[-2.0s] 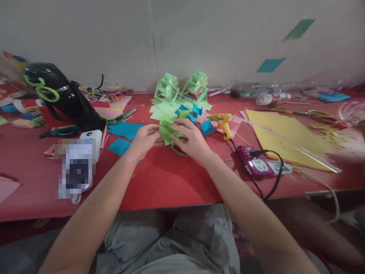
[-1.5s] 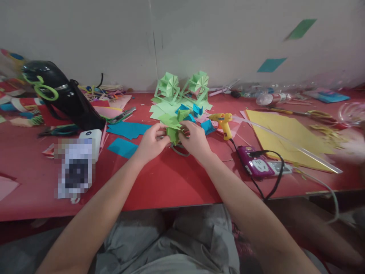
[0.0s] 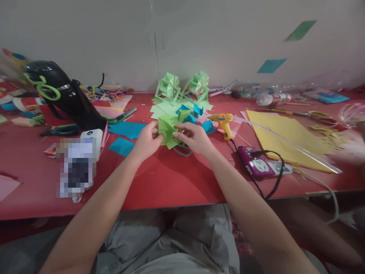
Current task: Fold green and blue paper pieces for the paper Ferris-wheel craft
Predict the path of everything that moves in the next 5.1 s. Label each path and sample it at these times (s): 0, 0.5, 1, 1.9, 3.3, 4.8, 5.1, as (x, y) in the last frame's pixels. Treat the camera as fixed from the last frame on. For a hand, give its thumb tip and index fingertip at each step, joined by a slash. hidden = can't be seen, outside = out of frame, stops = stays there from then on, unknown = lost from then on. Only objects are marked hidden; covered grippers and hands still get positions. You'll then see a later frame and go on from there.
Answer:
green folded origami paper: (168, 132) (171, 133) (172, 134) (176, 133) stops
right hand: (173, 134)/(173, 129) (171, 133)/(174, 135) (168, 144)/(173, 135) (171, 134)/(173, 134) (168, 141)/(172, 135) (170, 138)/(171, 133) (169, 137)/(171, 134)

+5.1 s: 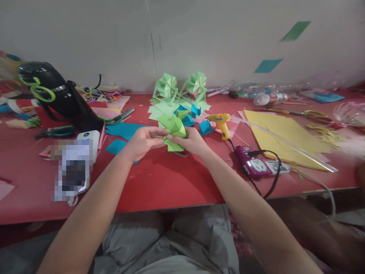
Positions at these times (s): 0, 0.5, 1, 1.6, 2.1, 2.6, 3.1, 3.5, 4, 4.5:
green folded origami paper: (175, 133) (175, 133) (175, 133) (169, 131) stops
left hand: (169, 141)/(169, 133) (171, 140)/(169, 133) (168, 139)/(168, 133) (170, 137)/(161, 134) (168, 136)/(159, 133) (167, 133)/(159, 131) (166, 134)/(160, 122) (162, 133)/(162, 128) (161, 133)/(164, 132) (168, 132)/(167, 131)
right hand: (166, 138)/(168, 134) (167, 139)/(168, 135) (170, 131)/(173, 139) (168, 138)/(174, 139) (171, 133)/(180, 140) (174, 131)/(182, 137) (175, 127)/(173, 126) (174, 127)/(174, 130) (170, 131)/(170, 134) (170, 132)/(169, 133)

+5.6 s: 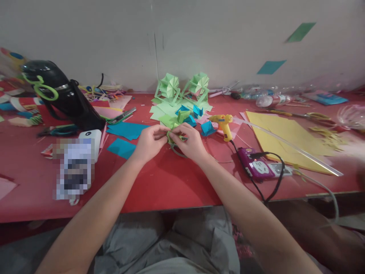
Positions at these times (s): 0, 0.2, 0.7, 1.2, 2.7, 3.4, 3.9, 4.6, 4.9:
green folded origami paper: (171, 133) (171, 132) (165, 124) (170, 131) (171, 134) (176, 141) (171, 132) (173, 134) (173, 134)
left hand: (170, 137)/(170, 132) (170, 138)/(168, 132) (158, 125)/(148, 116) (168, 131)/(166, 126) (166, 135)/(163, 129) (175, 140)/(173, 139) (169, 133)/(164, 132) (176, 137)/(171, 136) (176, 136)/(173, 135)
right hand: (171, 134)/(172, 138) (172, 134)/(174, 136) (173, 138)/(170, 121) (175, 129)/(175, 128) (176, 128)/(173, 127) (171, 132)/(173, 134) (170, 134)/(173, 130) (175, 132)/(175, 133) (175, 131)/(176, 133)

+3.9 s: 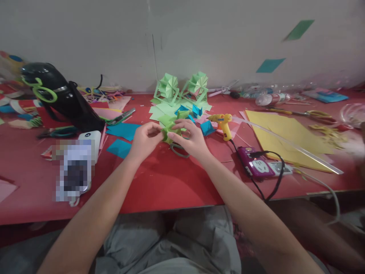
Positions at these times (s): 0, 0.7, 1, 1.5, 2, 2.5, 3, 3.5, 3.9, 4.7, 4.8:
green folded origami paper: (170, 132) (172, 135) (173, 134) (169, 127) (173, 132) (171, 132) (171, 130) (172, 135) (172, 136) (173, 137) (176, 137)
left hand: (168, 133)/(164, 132) (175, 137)/(171, 136) (176, 136)/(172, 135) (166, 129)/(166, 127) (166, 131)/(166, 125) (167, 131)/(164, 128) (168, 134)/(164, 131) (170, 134)/(169, 130) (172, 134)/(168, 134) (175, 136)/(171, 133) (171, 136)/(173, 132)
right hand: (169, 134)/(172, 130) (174, 132)/(174, 133) (174, 131)/(175, 133) (174, 128)/(174, 125) (174, 130)/(179, 134) (177, 128)/(179, 130) (172, 134)/(176, 132) (172, 134)/(175, 126) (173, 130)/(173, 130) (174, 128)/(174, 130) (176, 126)/(177, 127)

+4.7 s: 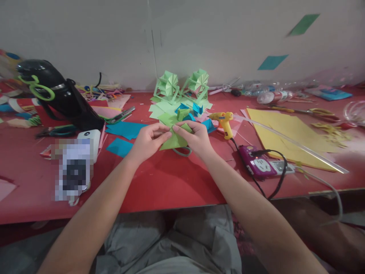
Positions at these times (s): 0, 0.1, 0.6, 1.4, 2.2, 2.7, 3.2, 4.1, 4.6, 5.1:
green folded origami paper: (173, 135) (176, 135) (176, 135) (174, 138) (168, 132) (169, 132) (169, 133) (172, 123) stops
left hand: (175, 135)/(171, 132) (171, 134)/(173, 131) (169, 142)/(176, 141) (176, 140)/(174, 132) (168, 131)/(165, 128) (169, 131)/(165, 129) (168, 132)/(165, 124) (161, 128)/(162, 115) (169, 129)/(169, 127) (168, 128)/(165, 125)
right hand: (174, 127)/(174, 128) (176, 124)/(177, 126) (176, 124)/(178, 126) (172, 129)/(174, 131) (173, 129)/(175, 134) (170, 134)/(171, 134) (169, 134)/(178, 141) (174, 129)/(173, 129) stops

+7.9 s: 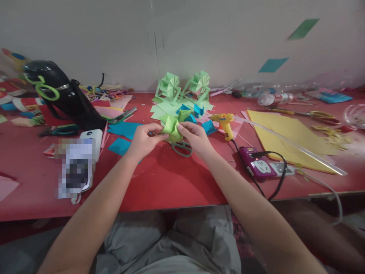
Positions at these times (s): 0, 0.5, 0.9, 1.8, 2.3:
left hand: (172, 134)/(167, 134) (162, 132)/(166, 136) (168, 133)/(170, 137) (174, 134)/(168, 128) (174, 134)/(173, 129)
right hand: (177, 125)/(175, 128) (174, 130)/(175, 133) (173, 130)/(176, 137) stops

